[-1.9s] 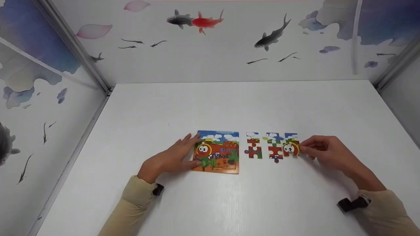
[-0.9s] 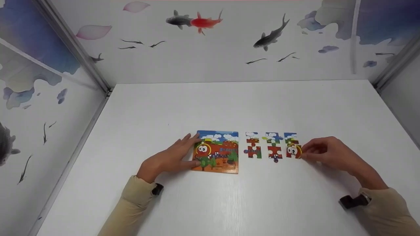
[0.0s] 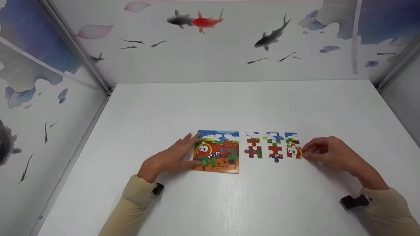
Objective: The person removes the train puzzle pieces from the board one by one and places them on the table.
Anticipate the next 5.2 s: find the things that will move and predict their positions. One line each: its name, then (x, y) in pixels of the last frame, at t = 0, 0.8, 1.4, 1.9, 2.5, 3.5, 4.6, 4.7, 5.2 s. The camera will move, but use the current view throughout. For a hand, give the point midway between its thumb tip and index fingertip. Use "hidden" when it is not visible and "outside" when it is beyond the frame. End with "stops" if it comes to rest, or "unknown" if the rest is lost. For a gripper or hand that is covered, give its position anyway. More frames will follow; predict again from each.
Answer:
corner puzzle piece with brown rock: (231, 164) (231, 164) (231, 164) (231, 164) (231, 164) (230, 163) (232, 160) (232, 160) (239, 158)
right hand: (306, 155) (302, 150) (269, 148) (247, 156) (234, 160) (229, 159) (234, 152) (235, 152) (242, 149)

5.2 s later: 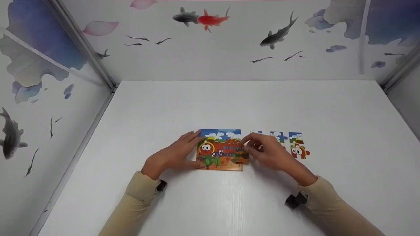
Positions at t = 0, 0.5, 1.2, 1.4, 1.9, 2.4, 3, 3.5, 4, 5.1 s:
corner puzzle piece with brown rock: (242, 157) (253, 159) (259, 164) stops
right hand: (245, 148) (256, 153) (261, 158) (260, 163) (261, 169) (263, 169) (266, 169) (256, 164) (240, 164) (229, 162)

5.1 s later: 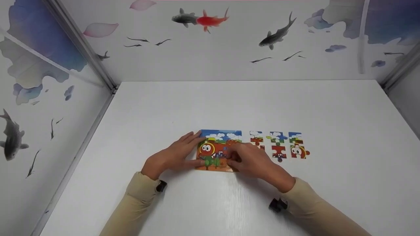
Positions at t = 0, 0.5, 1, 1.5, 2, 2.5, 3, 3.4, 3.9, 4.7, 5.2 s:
edge puzzle piece with cactus and two tabs: (220, 163) (220, 161) (221, 160) (230, 160) (250, 157) (267, 161) (277, 161) (279, 165) (281, 166) stops
right hand: (229, 162) (230, 163) (232, 163) (241, 161) (261, 160) (277, 163) (287, 164) (290, 165) (291, 168) (293, 170) (283, 163)

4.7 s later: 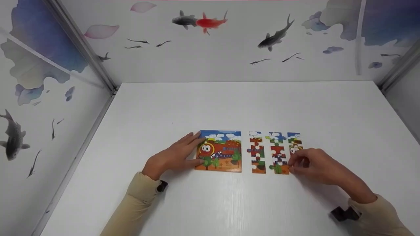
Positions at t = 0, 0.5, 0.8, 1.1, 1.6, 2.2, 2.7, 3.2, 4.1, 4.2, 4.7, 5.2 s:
corner puzzle piece with round green cactus: (205, 161) (205, 161) (205, 161) (205, 161) (205, 161) (205, 161) (205, 161) (205, 162) (207, 160) (207, 160) (215, 157) (224, 154)
right hand: (292, 170) (282, 163) (271, 158) (254, 159) (237, 158) (221, 161) (216, 161) (215, 159) (218, 157) (218, 156) (224, 151) (232, 150)

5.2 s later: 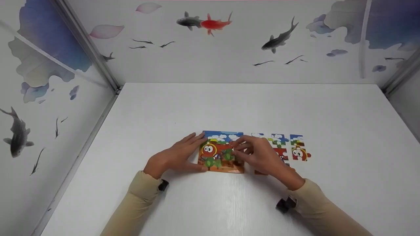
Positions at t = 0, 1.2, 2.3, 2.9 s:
corner puzzle piece with round green cactus: (226, 155) (265, 156) (296, 159) (305, 170)
right hand: (234, 151) (274, 152) (303, 155) (313, 165)

